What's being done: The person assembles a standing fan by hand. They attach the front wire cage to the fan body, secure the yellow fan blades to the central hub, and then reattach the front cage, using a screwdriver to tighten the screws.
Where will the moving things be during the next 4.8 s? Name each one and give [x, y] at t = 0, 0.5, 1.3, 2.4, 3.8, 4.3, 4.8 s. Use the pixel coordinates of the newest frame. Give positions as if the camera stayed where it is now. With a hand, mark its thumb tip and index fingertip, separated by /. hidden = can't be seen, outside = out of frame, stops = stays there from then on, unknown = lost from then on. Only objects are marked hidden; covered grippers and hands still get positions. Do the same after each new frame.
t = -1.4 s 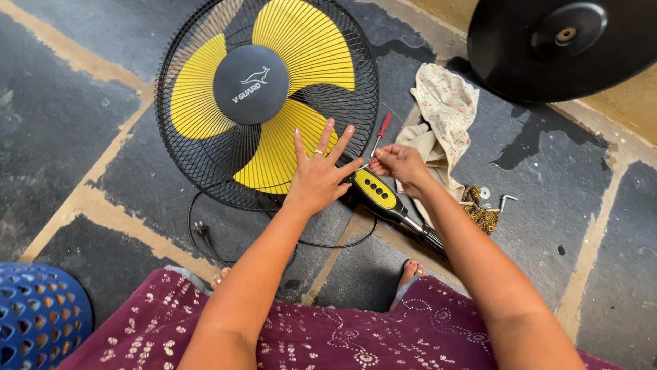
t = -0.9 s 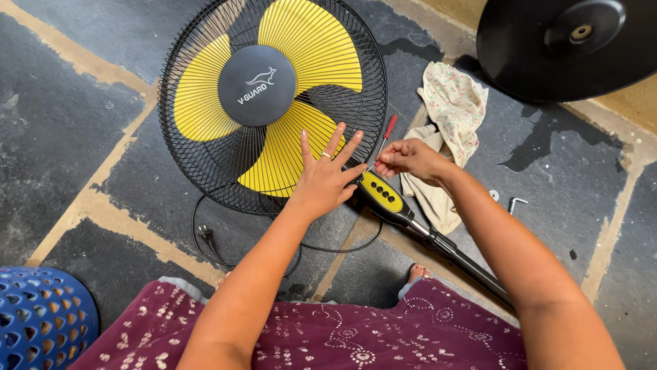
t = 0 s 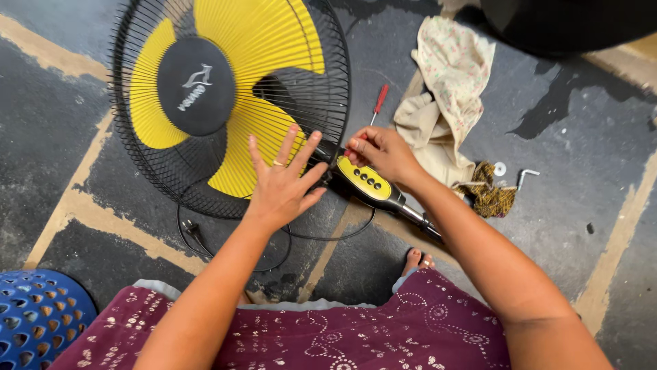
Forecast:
black standing fan with yellow blades: [244, 106] [252, 125] [242, 143] [240, 141] [225, 135] stops
short red-handled screwdriver: [350, 155] [350, 174] [332, 193] [317, 197] hidden hidden hidden
left hand: [323, 189]/[321, 168] [315, 213]/[311, 199] [311, 218]/[301, 210] [309, 215]/[305, 203] [315, 194]/[308, 184] [315, 188]/[309, 186] [314, 186]/[308, 186]
right hand: [352, 139]/[349, 148] [348, 173]/[346, 175] [330, 190]/[330, 189] [322, 199]/[323, 192] [309, 169]/[325, 180] [308, 174]/[327, 179] [313, 178]/[317, 173]

